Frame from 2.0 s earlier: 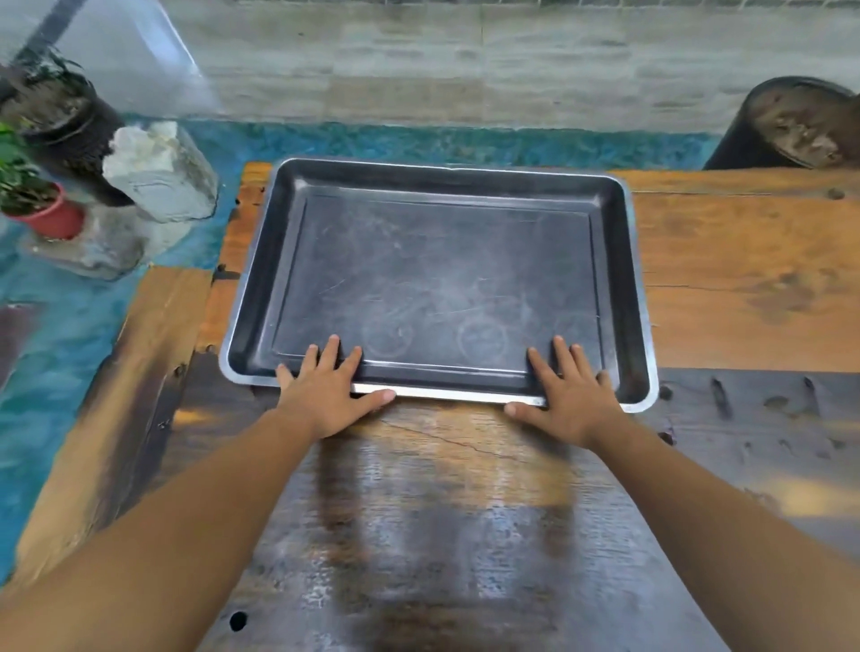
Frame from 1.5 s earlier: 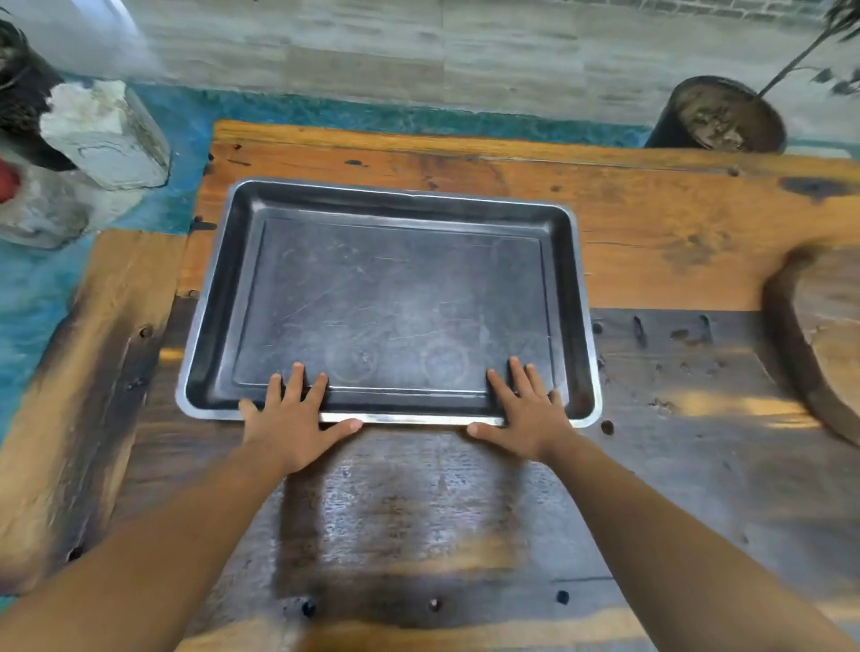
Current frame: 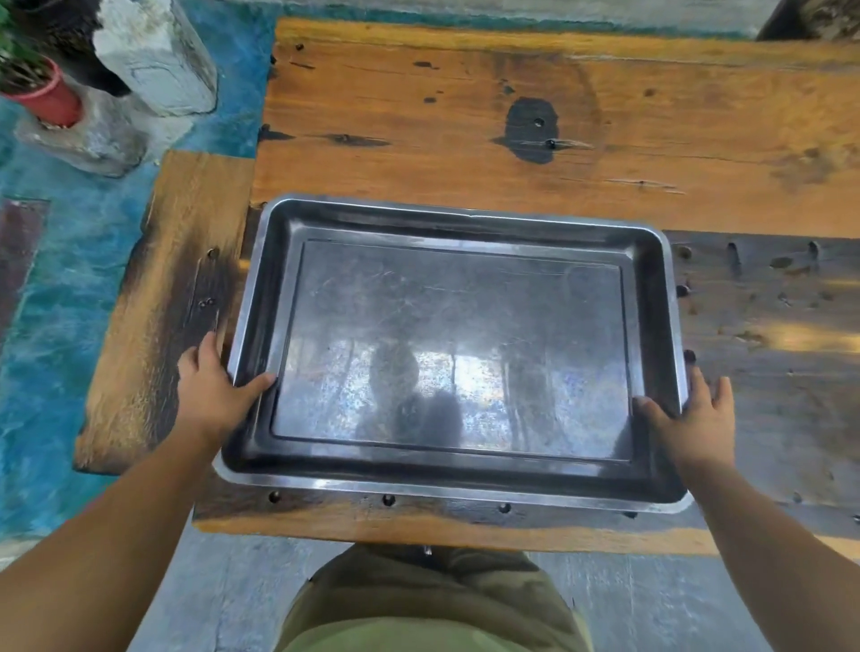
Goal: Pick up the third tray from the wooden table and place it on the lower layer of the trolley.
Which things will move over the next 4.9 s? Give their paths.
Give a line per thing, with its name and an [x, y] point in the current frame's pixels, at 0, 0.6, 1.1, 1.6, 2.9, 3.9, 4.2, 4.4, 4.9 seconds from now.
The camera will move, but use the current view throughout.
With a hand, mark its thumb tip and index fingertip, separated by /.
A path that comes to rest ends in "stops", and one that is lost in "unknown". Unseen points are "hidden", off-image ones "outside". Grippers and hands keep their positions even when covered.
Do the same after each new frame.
dull steel tray: [454, 347] [447, 345] [312, 229] outside hidden outside outside outside outside
left hand: [273, 375]/[209, 338] [232, 364]/[224, 347] outside outside unknown
right hand: [641, 398]/[692, 374] [665, 385]/[676, 381] [669, 243]/[674, 230] [305, 212]/[290, 194] unknown

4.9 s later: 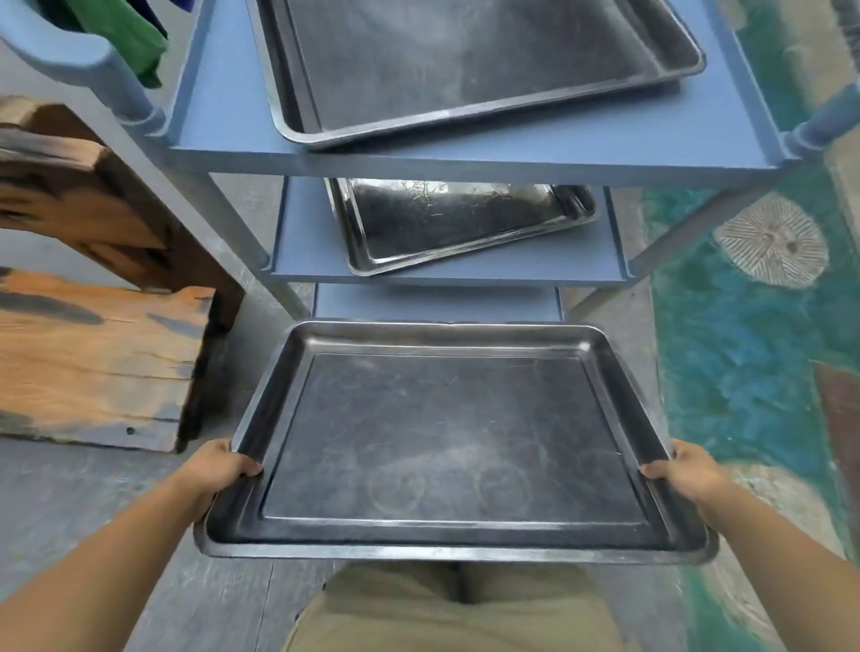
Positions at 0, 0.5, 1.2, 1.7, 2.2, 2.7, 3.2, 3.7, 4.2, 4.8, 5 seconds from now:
dull steel tray: [451, 436] [442, 341] [443, 312] [443, 310] [441, 308] [440, 306] [445, 297] [447, 291] [445, 290] stops
left hand: [258, 473]/[253, 466] [333, 378]/[330, 377] [352, 326]/[342, 333] [355, 331]/[343, 324] [403, 359]/[389, 336] [408, 358]/[392, 329] [410, 334]/[396, 308] [413, 323]/[398, 298] [420, 320]/[400, 298] [425, 315]/[401, 296] [425, 315]/[401, 297]
right hand: [648, 478]/[651, 470] [558, 380]/[560, 378] [529, 328]/[529, 324] [526, 326]/[535, 326] [474, 351]/[484, 328] [471, 357]/[481, 327] [473, 336]/[482, 309] [474, 324]/[483, 298] [479, 314]/[486, 290] [480, 300]/[494, 288] [480, 300]/[494, 287]

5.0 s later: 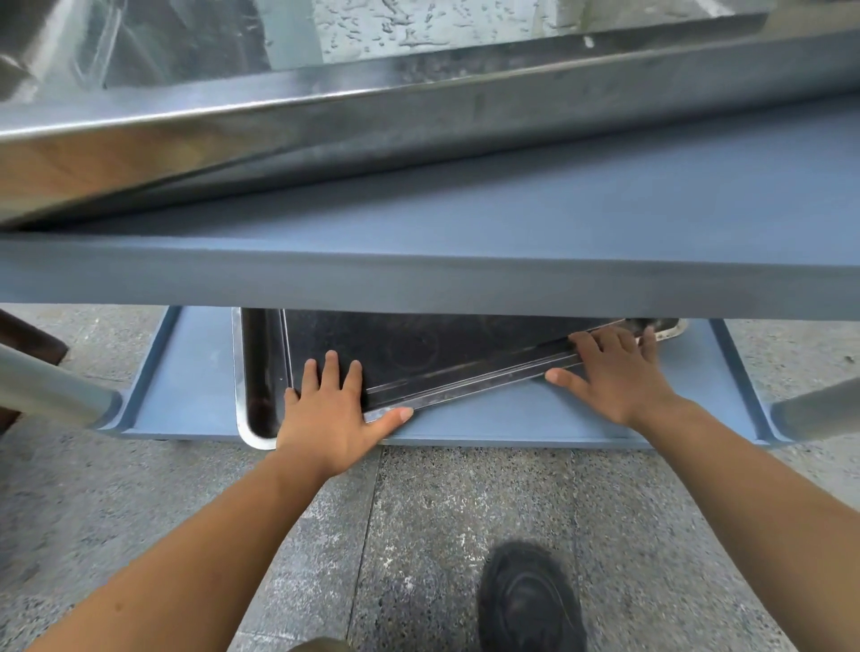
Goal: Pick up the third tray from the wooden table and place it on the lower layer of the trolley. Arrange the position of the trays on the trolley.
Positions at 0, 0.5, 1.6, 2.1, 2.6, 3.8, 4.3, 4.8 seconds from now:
left hand: [406, 408]/[355, 359] [399, 429]/[365, 399] unknown
right hand: [551, 368]/[575, 337] [539, 417]/[549, 400] unknown

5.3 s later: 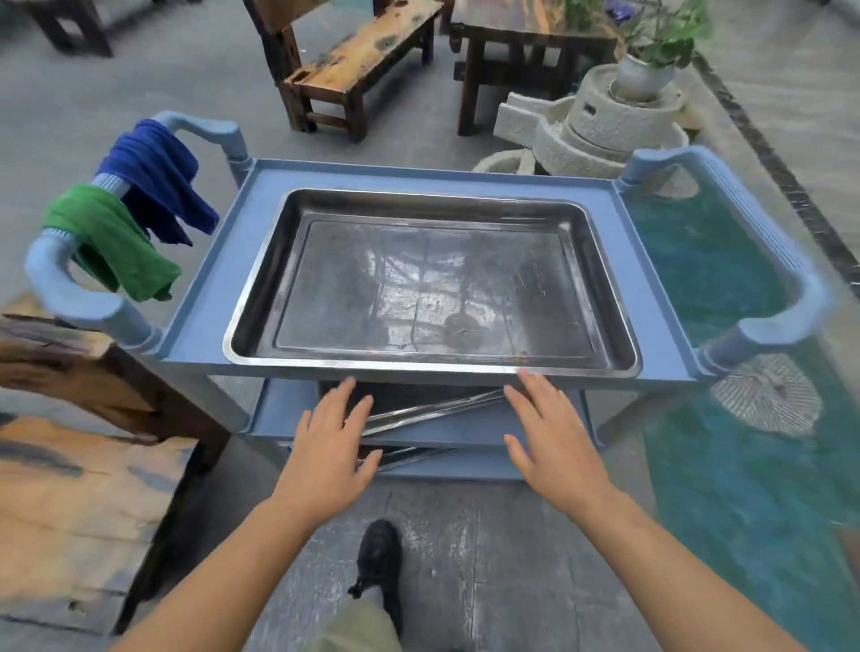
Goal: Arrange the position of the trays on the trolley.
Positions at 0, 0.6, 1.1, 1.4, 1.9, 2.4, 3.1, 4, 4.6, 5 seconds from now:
dull steel tray: [400, 458] [400, 458] [400, 458] [400, 458] [400, 458] [400, 458] [400, 458] [400, 458] [416, 444] [422, 442]
wet shiny steel tray: [423, 403] [423, 403] [424, 421] [426, 405] [426, 394] [428, 410] [430, 390] [430, 373] stops
left hand: [379, 449]/[367, 398] [419, 425]/[399, 401] [419, 428]/[396, 402] [407, 413]/[385, 392] [403, 414]/[385, 387] [397, 449]/[387, 405] [398, 444]/[384, 406] [399, 476]/[396, 468] [395, 467]/[382, 448] [390, 451]/[380, 431]
right hand: [508, 435]/[509, 387] [464, 417]/[478, 393] [472, 412]/[480, 388] [461, 411]/[483, 399] [457, 417]/[483, 411] [458, 453]/[480, 426] [455, 449]/[478, 423] [441, 478]/[441, 459] [457, 449]/[471, 431] [453, 448]/[474, 430]

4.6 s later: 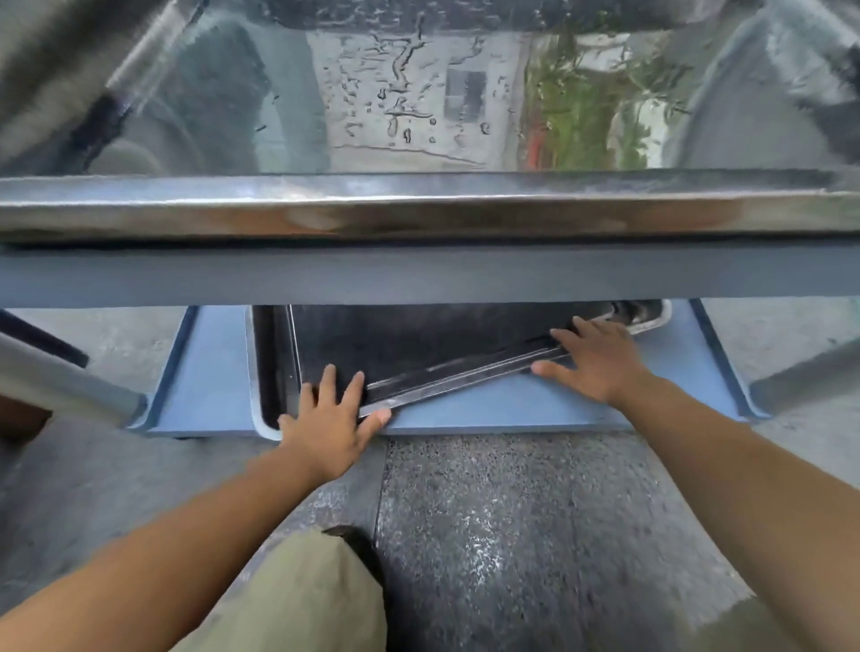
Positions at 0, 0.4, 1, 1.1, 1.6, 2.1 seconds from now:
dull steel tray: [437, 332] [454, 327] [456, 330] [456, 332] [456, 350] [454, 356]
left hand: [386, 411]/[359, 374] [371, 374]/[352, 340] [383, 392]/[355, 347] [382, 401]/[354, 353] [375, 438]/[347, 383] [376, 439]/[347, 387]
right hand: [533, 362]/[552, 329] [523, 359]/[560, 327] [520, 384]/[545, 341] [521, 397]/[547, 352] [524, 433]/[551, 378] [526, 434]/[549, 385]

